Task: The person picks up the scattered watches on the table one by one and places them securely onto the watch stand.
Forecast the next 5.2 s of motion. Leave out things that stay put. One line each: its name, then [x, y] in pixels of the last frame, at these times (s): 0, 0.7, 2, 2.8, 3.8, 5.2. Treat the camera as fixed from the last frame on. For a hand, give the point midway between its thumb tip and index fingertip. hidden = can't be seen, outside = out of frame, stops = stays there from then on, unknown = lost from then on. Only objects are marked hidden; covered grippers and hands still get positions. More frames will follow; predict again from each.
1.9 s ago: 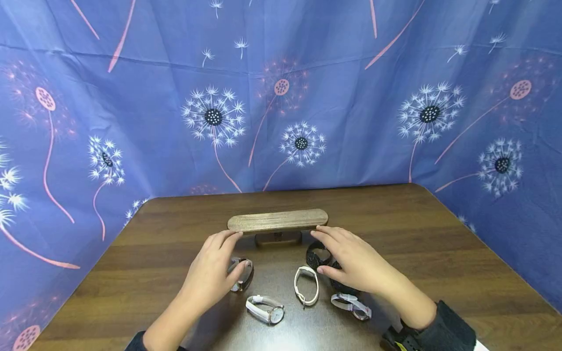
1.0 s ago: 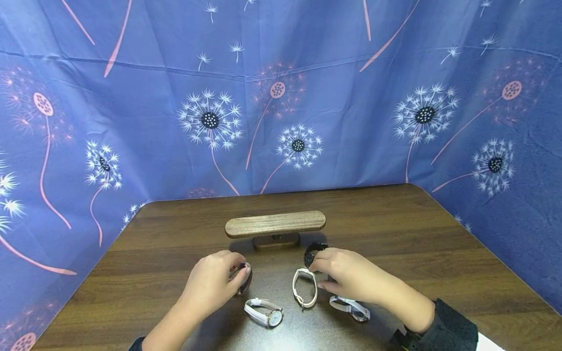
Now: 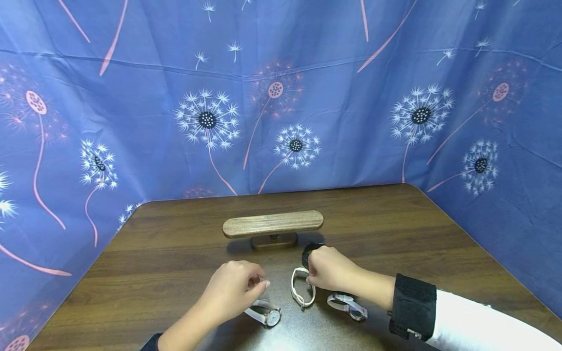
cream-white watch with white dial: [303, 288] [303, 289] [291, 249] [280, 243] [290, 251] [317, 222]
left hand: [271, 285] [271, 288] [288, 246] [281, 233] [292, 245] [266, 228]
right hand: [320, 283] [320, 275] [316, 250] [297, 241] [288, 256] [320, 224]

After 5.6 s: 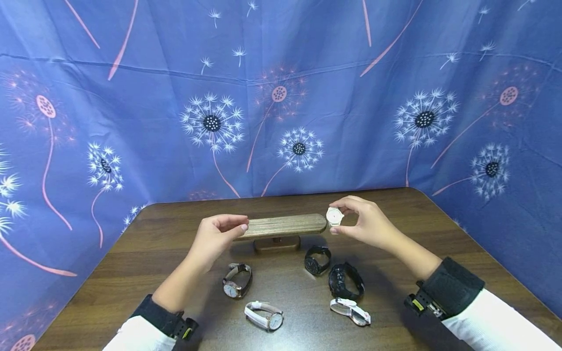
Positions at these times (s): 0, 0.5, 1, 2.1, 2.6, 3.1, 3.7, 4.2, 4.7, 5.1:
cream-white watch with white dial: [335, 218] [338, 215] [333, 215] [320, 223] [314, 222] [314, 222] [310, 222] [301, 223] [296, 224] [290, 224]
left hand: [250, 225] [228, 224] [233, 228] stops
right hand: [337, 221] [341, 216] [337, 218] [323, 225] [316, 225] [320, 223] [314, 223] [306, 224] [300, 224] [295, 225]

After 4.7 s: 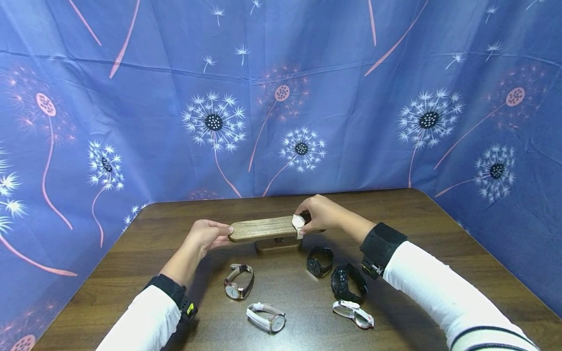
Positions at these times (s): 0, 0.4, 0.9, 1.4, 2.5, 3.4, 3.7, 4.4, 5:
cream-white watch with white dial: [299, 225] [293, 225] [287, 226] stops
left hand: [235, 232] [235, 232] [235, 232] [235, 232] [235, 232] [231, 244] [237, 250] [241, 254] [244, 255]
right hand: [303, 225] [297, 226] [291, 227] [289, 227] [297, 230] [328, 253] [338, 259] [337, 265] [332, 254]

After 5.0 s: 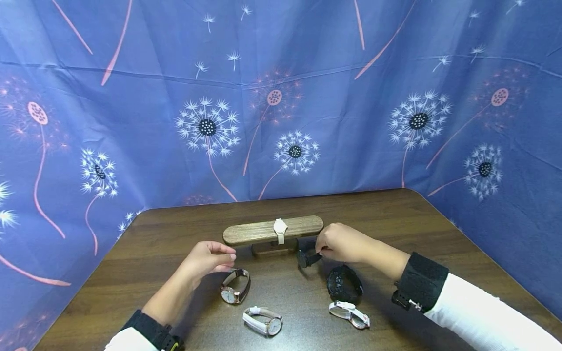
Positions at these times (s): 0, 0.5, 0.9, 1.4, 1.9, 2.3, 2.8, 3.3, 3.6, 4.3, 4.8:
slim black watch: [308, 253] [302, 236] [288, 227] [278, 225] [271, 228] [269, 230] [267, 232] [241, 234] [228, 238] [210, 243] [211, 241]
left hand: [239, 258] [248, 254] [272, 237] [282, 229] [278, 229] [275, 229] [269, 233] [245, 235] [230, 240] [212, 245] [214, 242]
right hand: [327, 254] [321, 240] [308, 232] [297, 230] [293, 235] [291, 240] [288, 243] [313, 225] [324, 223] [323, 226] [320, 226]

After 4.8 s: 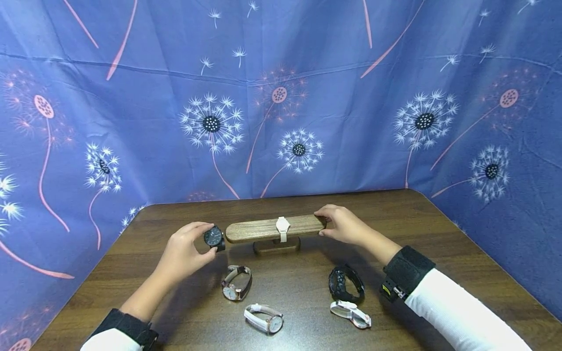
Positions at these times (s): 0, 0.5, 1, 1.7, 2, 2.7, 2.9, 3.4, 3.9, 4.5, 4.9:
slim black watch: [214, 238] [223, 235] [234, 233] [247, 232] [253, 231] [260, 229] [261, 230] [264, 229] stops
left hand: [216, 239] [226, 236] [238, 235] [253, 233] [258, 232] [265, 230] [266, 231] [270, 230] stops

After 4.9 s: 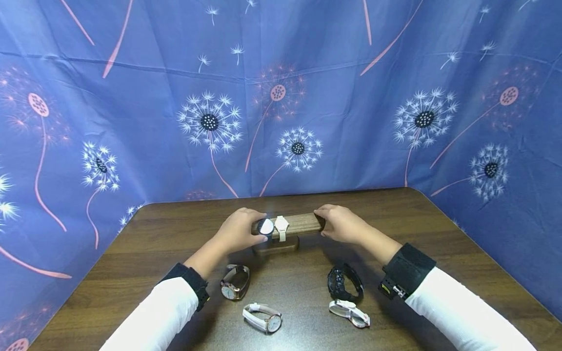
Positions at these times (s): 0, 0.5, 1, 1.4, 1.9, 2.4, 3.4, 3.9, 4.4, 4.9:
chunky black sports watch: [345, 283] [345, 283] [345, 283] [345, 283] [345, 284] [344, 284] [327, 255] [317, 252] [304, 247] [298, 248]
left hand: [271, 228] [263, 229] [251, 239] [247, 250] [256, 275] [263, 279] [274, 272] [293, 259] [302, 251] [305, 252]
right hand: [325, 224] [341, 235] [351, 250] [350, 262] [350, 271] [351, 272] [338, 242] [325, 236] [312, 231] [306, 232]

